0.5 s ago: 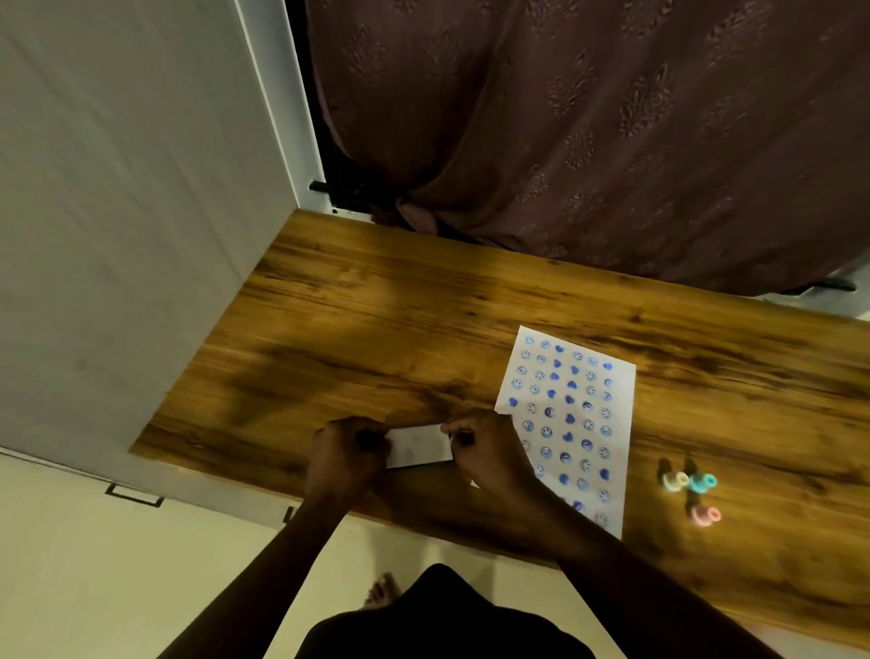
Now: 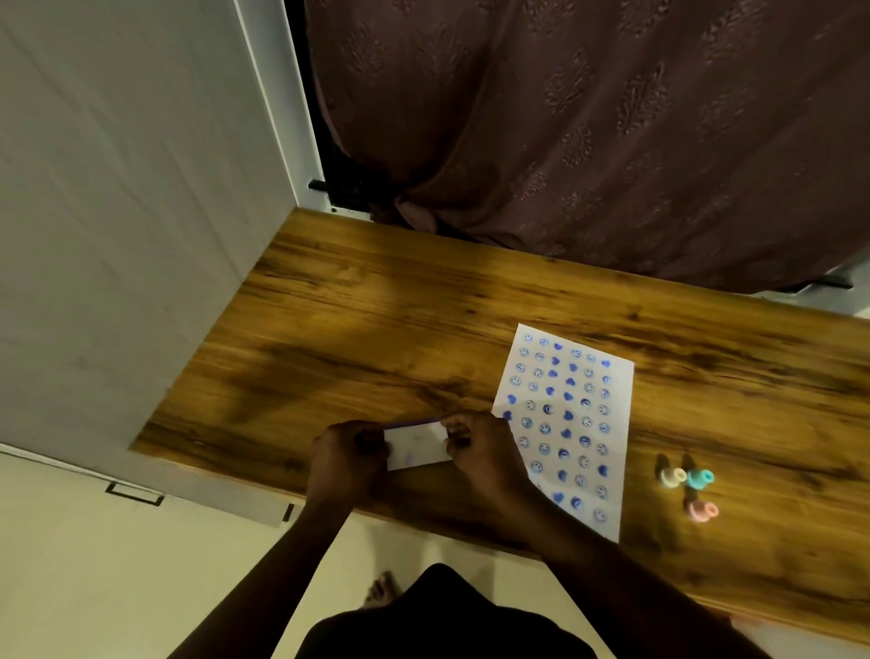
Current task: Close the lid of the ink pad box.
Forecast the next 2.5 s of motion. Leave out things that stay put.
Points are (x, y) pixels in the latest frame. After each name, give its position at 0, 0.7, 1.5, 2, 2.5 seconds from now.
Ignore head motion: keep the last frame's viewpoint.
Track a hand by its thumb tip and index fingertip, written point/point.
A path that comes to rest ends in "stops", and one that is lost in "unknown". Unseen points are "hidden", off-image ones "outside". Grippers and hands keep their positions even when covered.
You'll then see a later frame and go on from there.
white rectangular ink pad box: (417, 446) (434, 434) (658, 406) (695, 425) (692, 427)
left hand: (387, 444)/(379, 437) (405, 435)/(401, 431) (621, 398)/(617, 383) (668, 414)/(660, 405) (668, 413)/(657, 397)
right hand: (448, 437)/(445, 422) (468, 428)/(464, 417) (698, 414)/(698, 401) (730, 430)/(730, 423) (721, 433)/(726, 425)

